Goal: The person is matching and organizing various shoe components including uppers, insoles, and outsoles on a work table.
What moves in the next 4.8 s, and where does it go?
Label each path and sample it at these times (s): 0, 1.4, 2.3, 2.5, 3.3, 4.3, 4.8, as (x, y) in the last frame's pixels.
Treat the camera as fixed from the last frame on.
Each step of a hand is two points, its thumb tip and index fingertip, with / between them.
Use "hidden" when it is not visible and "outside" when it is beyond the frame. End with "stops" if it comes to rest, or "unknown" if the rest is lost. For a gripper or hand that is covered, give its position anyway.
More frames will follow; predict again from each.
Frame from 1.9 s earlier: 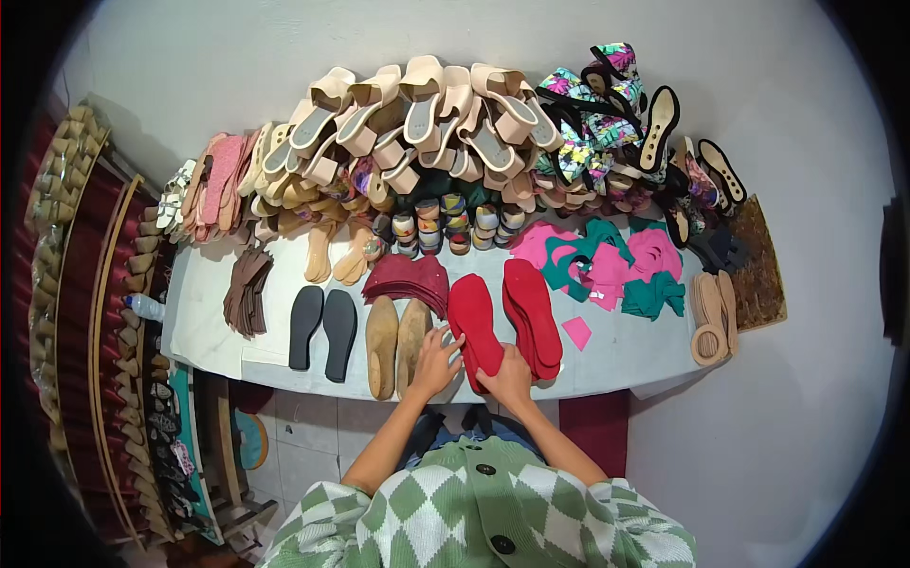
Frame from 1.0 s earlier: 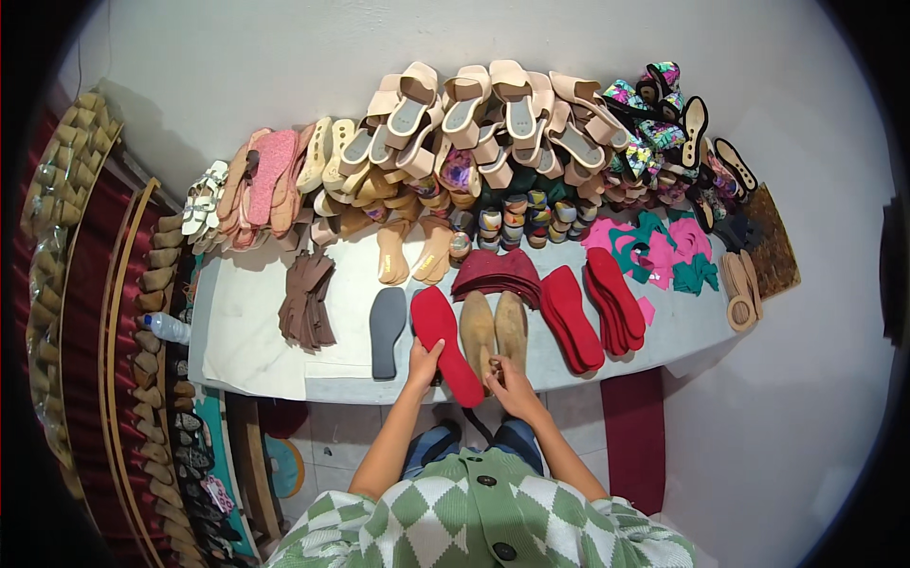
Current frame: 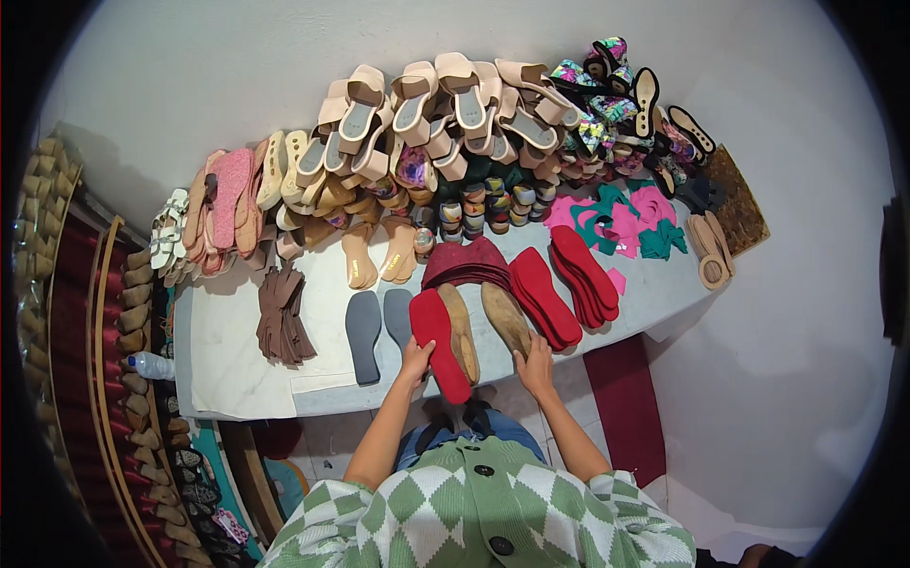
red insole: (439, 345) (453, 341) (441, 319) (440, 321) (440, 317) (438, 305) (438, 305)
left hand: (434, 342)/(432, 332) (451, 361)/(436, 334) (453, 351)/(450, 343) (453, 350)/(452, 340) (461, 358)/(455, 347) (461, 349)/(450, 333) (464, 343)/(442, 324)
right hand: (519, 354)/(531, 333) (483, 357)/(499, 335) (469, 362)/(484, 338) (468, 362)/(483, 338) (475, 362)/(478, 339) (464, 357)/(472, 329) (473, 347)/(476, 324)

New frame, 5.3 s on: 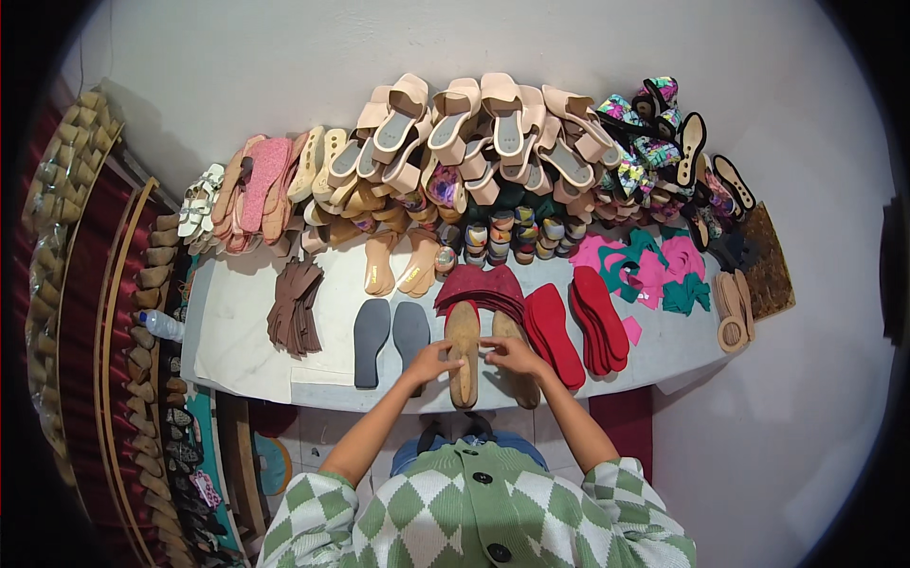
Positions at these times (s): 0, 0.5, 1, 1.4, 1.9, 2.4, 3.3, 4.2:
maroon shoe upper: (479, 283) (476, 281) (472, 280) (467, 284) (463, 272) (461, 317) (458, 325) (459, 326)
left hand: (464, 364)/(453, 346) (446, 307)/(438, 289) (438, 307)/(432, 299) (431, 316)/(424, 312) (430, 294)/(426, 290) (430, 354)/(424, 351) (442, 357)/(434, 337) (453, 357)/(438, 332)
right hand: (487, 359)/(479, 342) (510, 304)/(510, 287) (514, 305)/(512, 290) (506, 309)/(505, 288) (505, 292)/(504, 271) (501, 332)/(499, 318) (481, 360)/(486, 333) (480, 361)/(483, 335)

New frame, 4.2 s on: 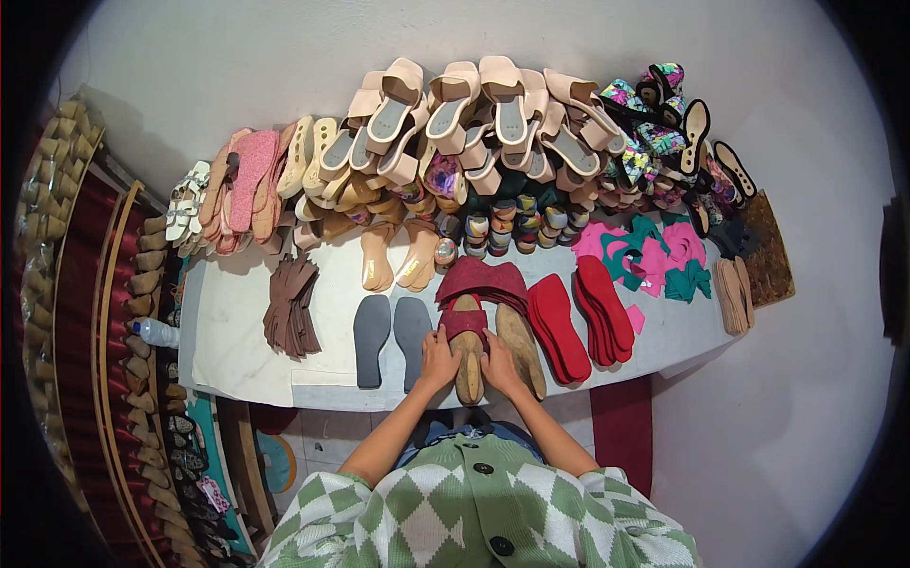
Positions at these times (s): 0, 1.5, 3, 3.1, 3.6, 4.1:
left hand: (458, 351)/(441, 326) (484, 355)/(472, 357) (478, 380)/(436, 317) (483, 378)/(437, 317) (481, 380)/(429, 313) (488, 381)/(427, 310)
right hand: (485, 354)/(488, 328) (484, 346)/(485, 323) (509, 336)/(502, 291) (509, 335)/(505, 291) (502, 351)/(497, 305) (508, 350)/(510, 298)

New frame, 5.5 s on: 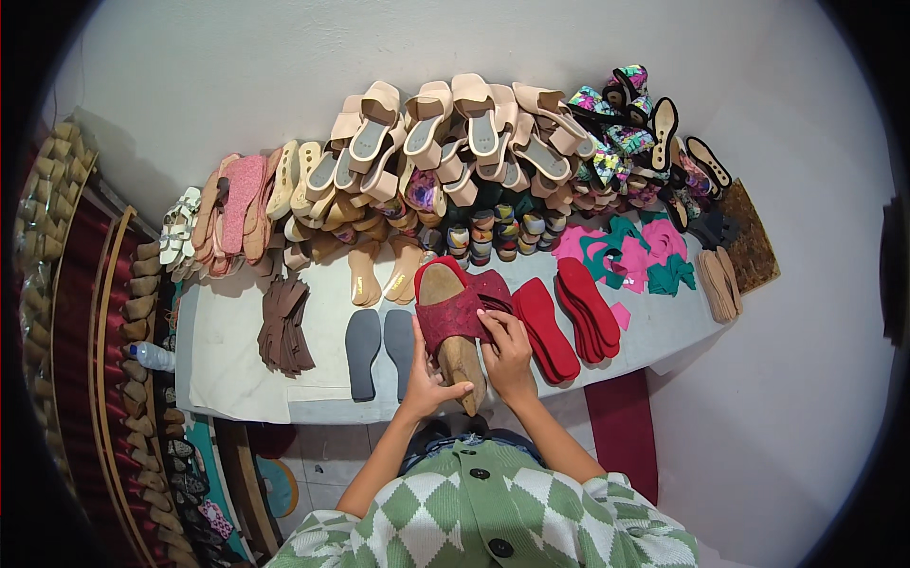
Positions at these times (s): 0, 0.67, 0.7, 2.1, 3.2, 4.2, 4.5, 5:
red insole: (444, 264) (426, 266) (427, 265) (441, 309) (480, 270) (455, 224) (489, 206) (480, 204)
wooden shoe last: (452, 338) (430, 350) (431, 349) (412, 360) (468, 335) (462, 310) (483, 301) (467, 302)
maroon shoe upper: (449, 318) (432, 322) (432, 322) (422, 350) (471, 332) (459, 294) (488, 275) (469, 278)
left hand: (472, 387)/(413, 319) (427, 401)/(420, 329) (423, 402)/(422, 329) (373, 409)/(413, 325) (467, 401)/(436, 300) (474, 376)/(420, 284) (486, 370)/(440, 267) (485, 373)/(420, 277)
right hand: (489, 339)/(483, 312) (469, 352)/(460, 320) (468, 351)/(459, 319) (460, 345)/(463, 342) (467, 343)/(493, 307) (481, 374)/(469, 340) (478, 373)/(483, 319) (506, 346)/(487, 316)

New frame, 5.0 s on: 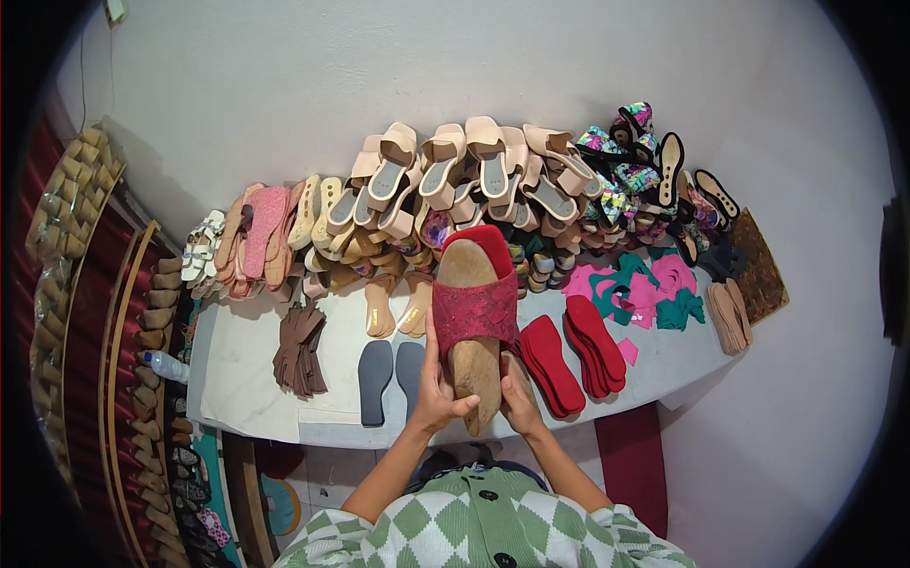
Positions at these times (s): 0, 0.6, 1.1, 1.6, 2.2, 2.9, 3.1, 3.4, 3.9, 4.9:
red insole: (486, 244) (432, 262) (439, 272) (463, 302) (468, 359) (472, 358) (470, 357) (466, 359) (466, 358) (459, 354)
wooden shoe last: (472, 335) (440, 338) (448, 345) (462, 360) (467, 401) stops
maroon shoe upper: (473, 312) (434, 311) (442, 319) (457, 332) (464, 385) (465, 382) (465, 383) (459, 384) stops
left hand: (484, 400)/(429, 311) (462, 376)/(400, 322) (437, 352)/(410, 327) (444, 358)/(430, 340) (457, 403)/(442, 392) (460, 395)/(444, 386) (471, 402)/(446, 382) (461, 408)/(440, 387) (461, 405)/(439, 386) (445, 389)/(442, 394)
right hand: (508, 377)/(492, 349) (457, 423)/(474, 358) (455, 412)/(476, 364) (463, 412)/(483, 370) (469, 447)/(485, 414) (482, 403)/(494, 379) (480, 401)/(488, 378) (474, 404)/(477, 380) stops

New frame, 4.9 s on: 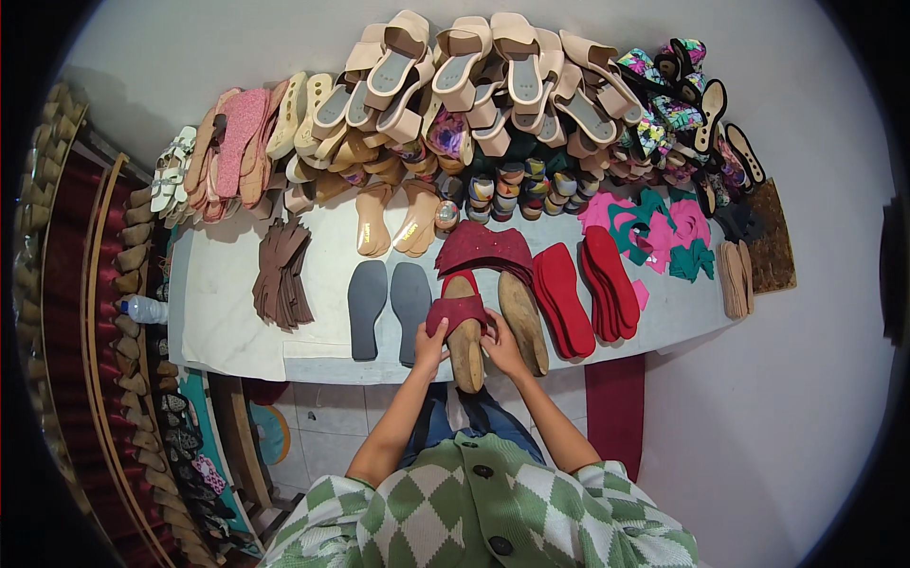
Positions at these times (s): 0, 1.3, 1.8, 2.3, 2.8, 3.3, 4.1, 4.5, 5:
red insole: (461, 278) (441, 286) (441, 286) (441, 286) (441, 286) (441, 286) (440, 285) (474, 271) (479, 266)
left hand: (444, 319)/(439, 322) (439, 319)/(440, 323) (437, 320)/(429, 322) (438, 323)/(427, 323) (440, 324)/(427, 323) (442, 327)/(435, 322) (444, 310)/(449, 322) (468, 309)/(459, 310) (469, 304)/(454, 303)
right hand: (479, 336)/(482, 310) (467, 352)/(483, 347) (461, 339)/(478, 302) (458, 342)/(476, 304) (459, 343)/(479, 302) (459, 345)/(475, 304) (464, 369)/(486, 316) (472, 370)/(495, 314) (474, 370)/(500, 312)

